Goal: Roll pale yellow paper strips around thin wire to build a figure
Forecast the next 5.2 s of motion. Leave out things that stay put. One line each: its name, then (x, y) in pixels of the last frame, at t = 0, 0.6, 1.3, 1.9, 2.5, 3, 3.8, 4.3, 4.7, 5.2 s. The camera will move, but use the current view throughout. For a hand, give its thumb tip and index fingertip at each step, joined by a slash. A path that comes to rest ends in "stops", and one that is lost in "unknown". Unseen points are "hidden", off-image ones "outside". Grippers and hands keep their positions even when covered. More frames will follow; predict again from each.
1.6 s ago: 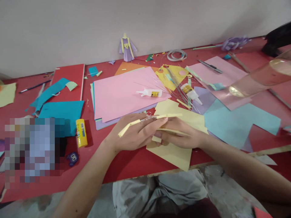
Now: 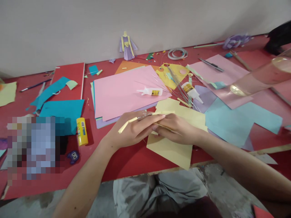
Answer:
wire figure with yellow paper-wrapped arms: (145, 116) (145, 116) (145, 115) (145, 114) (146, 114) (146, 115) (146, 117) (147, 123) (148, 120) (150, 108)
pale yellow paper strip: (165, 127) (165, 128) (166, 128) (166, 129) (166, 129) (166, 129) (167, 132) (171, 135) (172, 131) (168, 115)
left hand: (155, 126)/(167, 117) (155, 127)/(164, 117) (154, 126)/(162, 115) (154, 126)/(161, 114) (154, 126)/(160, 114) (154, 125)/(161, 114) (155, 127)/(161, 116) (156, 132)/(166, 123) (157, 130)/(172, 126) (153, 119)/(157, 118)
right hand: (155, 128)/(157, 134) (155, 130)/(158, 134) (154, 129)/(157, 134) (154, 129)/(157, 133) (154, 129)/(159, 133) (155, 129)/(158, 132) (156, 130)/(157, 133) (163, 135)/(159, 135) (168, 135)/(162, 136) (154, 117)/(156, 127)

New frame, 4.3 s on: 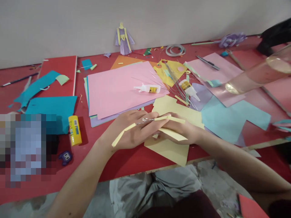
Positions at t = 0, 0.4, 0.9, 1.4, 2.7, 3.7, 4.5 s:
wire figure with yellow paper-wrapped arms: (145, 121) (146, 117) (149, 105) (149, 105) (152, 110) stops
pale yellow paper strip: (169, 133) (171, 129) (167, 113) (166, 113) (163, 120) (163, 121) (164, 122)
left hand: (154, 130)/(165, 120) (155, 128)/(171, 124) (153, 117)/(156, 116) (148, 111)/(154, 110) (150, 116)/(152, 116) (150, 118)/(152, 118) (150, 119)/(154, 118)
right hand: (162, 133)/(157, 133) (167, 133)/(161, 134) (153, 115)/(154, 124) (152, 115)/(157, 128) (150, 124)/(153, 129) (151, 125)/(154, 129) (151, 127)/(156, 130)

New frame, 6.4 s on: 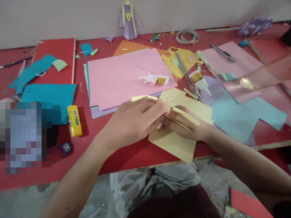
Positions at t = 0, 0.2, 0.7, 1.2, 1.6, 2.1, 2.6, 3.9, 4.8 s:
wire figure with yellow paper-wrapped arms: (164, 104) (166, 102) (163, 98) (165, 109) (161, 101) (158, 100) stops
pale yellow paper strip: (174, 121) (176, 119) (176, 115) (180, 123) (179, 112) (174, 109) (181, 112) (174, 115) (177, 114)
left hand: (161, 115)/(164, 114) (164, 117)/(170, 113) (165, 113)/(173, 109) (164, 127)/(180, 127) (164, 116)/(173, 115) (159, 111)/(171, 111) (163, 114)/(172, 109) (160, 114)/(164, 110) (158, 116)/(166, 110)
right hand: (161, 123)/(160, 127) (160, 126)/(164, 136) (164, 118)/(168, 136) (169, 126)/(168, 134) (166, 115)/(166, 135) (165, 108)/(174, 125) (170, 108)/(164, 113) (160, 115)/(165, 125) (162, 113)/(166, 124)

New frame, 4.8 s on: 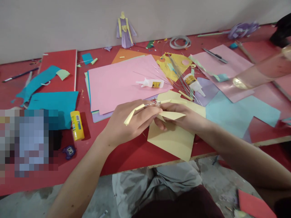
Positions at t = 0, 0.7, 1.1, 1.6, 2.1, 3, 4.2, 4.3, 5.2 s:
pale yellow paper strip: (170, 115) (167, 118) (167, 118) (167, 118) (167, 118) (166, 119) (167, 119) (166, 120) (164, 119)
left hand: (153, 118)/(160, 112) (158, 118)/(160, 116) (158, 118)/(159, 117) (158, 118)/(159, 117) (158, 119)/(158, 117) (155, 119)/(157, 116) (154, 118)/(155, 116) (154, 118)/(155, 116) (154, 116)/(158, 115)
right hand: (156, 115)/(161, 125) (155, 120)/(156, 124) (155, 121)/(157, 126) (155, 121)/(157, 125) (155, 121)/(156, 124) (156, 122)/(157, 124) (156, 120)/(158, 124) stops

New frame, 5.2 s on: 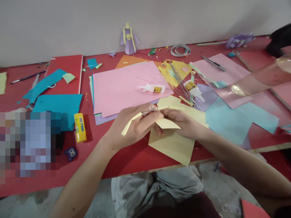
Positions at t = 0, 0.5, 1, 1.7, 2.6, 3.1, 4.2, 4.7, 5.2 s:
wire figure with yellow paper-wrapped arms: (150, 111) (142, 102) (141, 102) (140, 103) (145, 108) (147, 108) (150, 115) (152, 109) (147, 104)
pale yellow paper strip: (165, 124) (161, 113) (161, 112) (161, 112) (158, 112) (167, 110) (163, 111) (162, 109) (164, 106)
left hand: (156, 120)/(160, 119) (154, 115)/(159, 114) (154, 114)/(160, 113) (153, 112)/(158, 112) (158, 120)/(162, 109) (157, 120)/(167, 108) (155, 121)/(162, 115) (153, 118)/(165, 110) (151, 114)/(160, 106)
right hand: (157, 123)/(161, 131) (157, 117)/(155, 123) (158, 114)/(162, 129) (157, 114)/(162, 127) (157, 113)/(161, 122) (156, 115)/(164, 126) (158, 111)/(165, 124) (160, 110)/(164, 121) (162, 105)/(162, 116)

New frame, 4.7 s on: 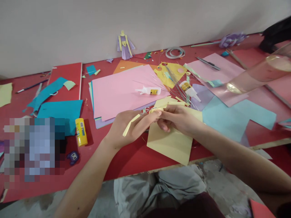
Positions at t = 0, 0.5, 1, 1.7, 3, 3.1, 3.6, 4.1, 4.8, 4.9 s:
wire figure with yellow paper-wrapped arms: (147, 111) (143, 107) (143, 107) (144, 107) stops
pale yellow paper strip: (157, 111) (158, 108) (158, 107) (157, 100) (154, 100) (154, 100) (152, 103) (152, 104) (154, 100) (155, 100)
left hand: (149, 120)/(160, 112) (147, 116)/(154, 108) (147, 116)/(154, 109) (148, 116)/(153, 112) (145, 117)/(150, 113) (143, 117)/(150, 112) (142, 118)/(148, 113) (143, 118)/(148, 115) (143, 116)/(151, 111) (144, 116)/(151, 110)

